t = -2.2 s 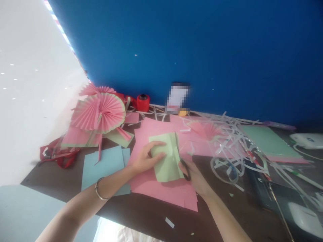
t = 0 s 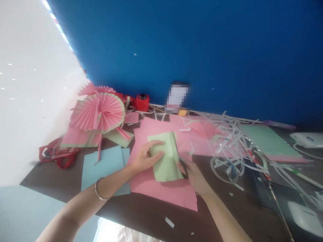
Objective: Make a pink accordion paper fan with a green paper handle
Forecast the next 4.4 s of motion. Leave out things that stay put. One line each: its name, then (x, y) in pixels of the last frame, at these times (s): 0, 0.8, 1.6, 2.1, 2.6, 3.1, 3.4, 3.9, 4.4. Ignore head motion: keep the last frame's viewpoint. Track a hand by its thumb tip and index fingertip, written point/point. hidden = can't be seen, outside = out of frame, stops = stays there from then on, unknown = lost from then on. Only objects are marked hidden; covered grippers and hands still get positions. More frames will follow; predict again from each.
light green paper sheet: (165, 157) (165, 156) (155, 141) (152, 140) (155, 143) stops
left hand: (162, 152)/(163, 144) (162, 151)/(162, 144) (149, 138)/(148, 134) (148, 137)/(146, 132) (151, 139)/(150, 134) stops
right hand: (175, 161)/(168, 162) (176, 160)/(172, 164) (187, 161)/(194, 174) (183, 163)/(193, 175) stops

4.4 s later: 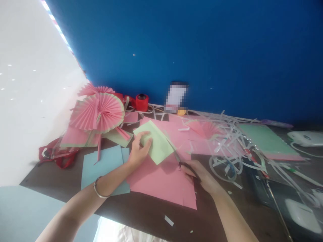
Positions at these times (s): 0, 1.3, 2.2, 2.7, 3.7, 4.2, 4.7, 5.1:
left hand: (150, 138)/(149, 134) (150, 138)/(149, 133) (149, 138)/(148, 133) (150, 138)/(148, 133) (150, 138)/(150, 133) (152, 139)/(151, 133) (154, 142)/(153, 136) (158, 145)/(158, 139)
right hand: (182, 162)/(194, 173) (181, 163)/(193, 174) (181, 160)/(190, 174) (180, 163)/(186, 174) (179, 166)/(184, 173) (180, 163)/(192, 175) (180, 164)/(192, 174) (178, 163)/(190, 175)

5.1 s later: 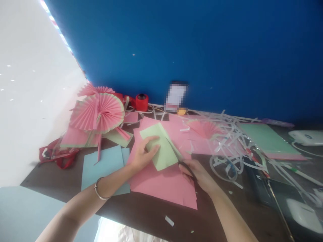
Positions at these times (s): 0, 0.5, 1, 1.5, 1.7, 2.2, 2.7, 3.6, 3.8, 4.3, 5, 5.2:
left hand: (158, 145)/(158, 139) (159, 146)/(159, 139) (158, 145)/(159, 139) (158, 146)/(159, 139) (158, 145)/(159, 139) (158, 145)/(159, 139) (158, 145)/(158, 139) (158, 146)/(158, 139) (158, 145)/(158, 139) (158, 145)/(158, 139) (158, 146)/(159, 139) (161, 150)/(162, 144)

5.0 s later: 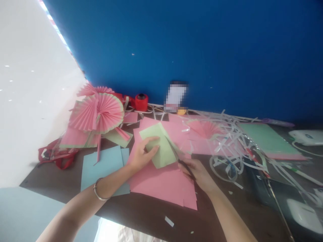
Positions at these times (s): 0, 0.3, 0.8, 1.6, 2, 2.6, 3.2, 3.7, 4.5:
light green paper sheet: (159, 145) (162, 150) (164, 155) stops
left hand: (158, 146)/(158, 140) (160, 150)/(162, 144) (164, 154)/(166, 146) stops

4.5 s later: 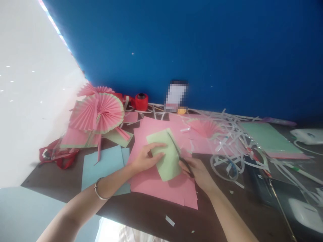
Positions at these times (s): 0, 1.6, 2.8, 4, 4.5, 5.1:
light green paper sheet: (165, 155) (167, 160) hidden (127, 121) stops
black-handled scissors: (180, 158) (180, 157) (199, 152) (196, 144) stops
narrow green paper strip: hidden hidden (167, 148) (172, 154) stops
right hand: (178, 160)/(189, 170) (176, 161)/(177, 167) (196, 149)/(198, 158) (180, 157)/(183, 160) (184, 153)/(185, 156) (183, 155)/(183, 155)

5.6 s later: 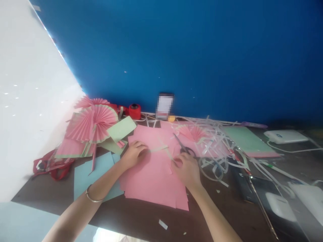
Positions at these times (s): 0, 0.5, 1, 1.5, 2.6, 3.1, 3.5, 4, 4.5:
narrow green paper strip: (157, 149) (152, 142) (152, 142) (152, 141) (149, 138) stops
thin white tape roll: (210, 168) (210, 168) (210, 168) (212, 169) (236, 149) (188, 149) (160, 153) (169, 155) (176, 158)
left hand: (145, 152)/(149, 150) (140, 144)/(141, 144) (140, 146)/(142, 144) (140, 146)/(144, 147) (142, 147)/(146, 148) (147, 151)/(151, 147) (151, 151)/(154, 151) (147, 152)/(148, 146) (140, 147)/(139, 147)
right hand: (175, 160)/(175, 161) (175, 161)/(176, 163) (207, 156)/(208, 155) (212, 166)/(211, 166) (239, 151)/(240, 153) (202, 148)/(201, 149) (171, 158)/(170, 156) (179, 158)/(179, 156) (182, 157)/(183, 156)

